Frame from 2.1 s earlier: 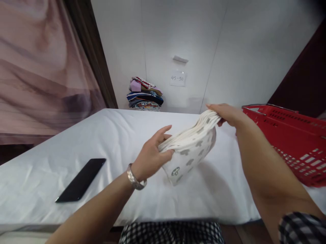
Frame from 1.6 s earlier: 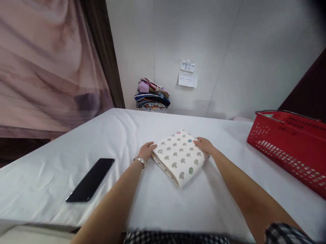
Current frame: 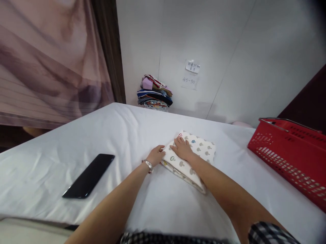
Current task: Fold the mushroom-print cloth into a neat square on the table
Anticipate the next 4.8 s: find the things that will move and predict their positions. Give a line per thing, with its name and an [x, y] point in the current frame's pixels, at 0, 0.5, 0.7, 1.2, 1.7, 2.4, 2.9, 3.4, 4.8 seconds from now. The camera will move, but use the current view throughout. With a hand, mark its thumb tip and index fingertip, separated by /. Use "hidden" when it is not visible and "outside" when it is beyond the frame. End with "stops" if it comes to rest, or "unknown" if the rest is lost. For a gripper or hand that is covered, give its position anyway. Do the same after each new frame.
left hand: [165, 153]/[165, 147] [166, 153]/[166, 147] [166, 153]/[166, 147] [165, 152]/[166, 147] [170, 154]/[163, 157] [171, 150]/[168, 146] [183, 156]/[178, 145] [183, 156]/[178, 145] [172, 148]/[169, 148]
right hand: [171, 145]/[174, 139] [168, 176]/[169, 157] [171, 186]/[168, 163] [181, 186]/[178, 166] [187, 180]/[185, 165] [187, 180]/[183, 167] [188, 178]/[183, 164] [179, 137]/[181, 131] [207, 153]/[215, 146]

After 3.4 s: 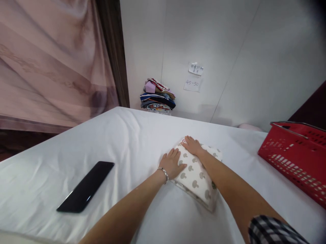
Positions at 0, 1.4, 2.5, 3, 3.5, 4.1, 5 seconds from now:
white mushroom-print cloth: [195, 169] [193, 166] [196, 155] [197, 156] [196, 156] [195, 156] [195, 160]
left hand: [186, 164]/[182, 152] [175, 155]/[171, 154] [194, 175]/[193, 170] [191, 172]/[192, 167] [191, 176]/[194, 170] [186, 177]/[191, 173] [191, 184]/[192, 168]
right hand: [182, 142]/[184, 136] [214, 161]/[221, 153] [218, 180]/[212, 171] [220, 178]/[214, 171] [217, 182]/[210, 172] [223, 181]/[212, 171] [214, 175]/[209, 163]

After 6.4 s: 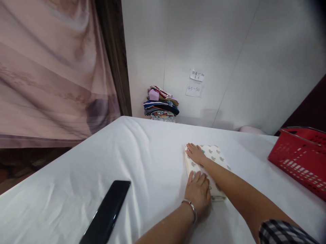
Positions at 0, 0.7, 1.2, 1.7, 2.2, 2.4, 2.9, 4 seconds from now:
right hand: [186, 151]/[186, 145] [187, 148]/[185, 146] [197, 144]/[195, 141] [209, 145]/[209, 145] [209, 143]/[210, 147] [207, 141]/[206, 143] [186, 150]/[185, 145] [197, 156]/[195, 150]

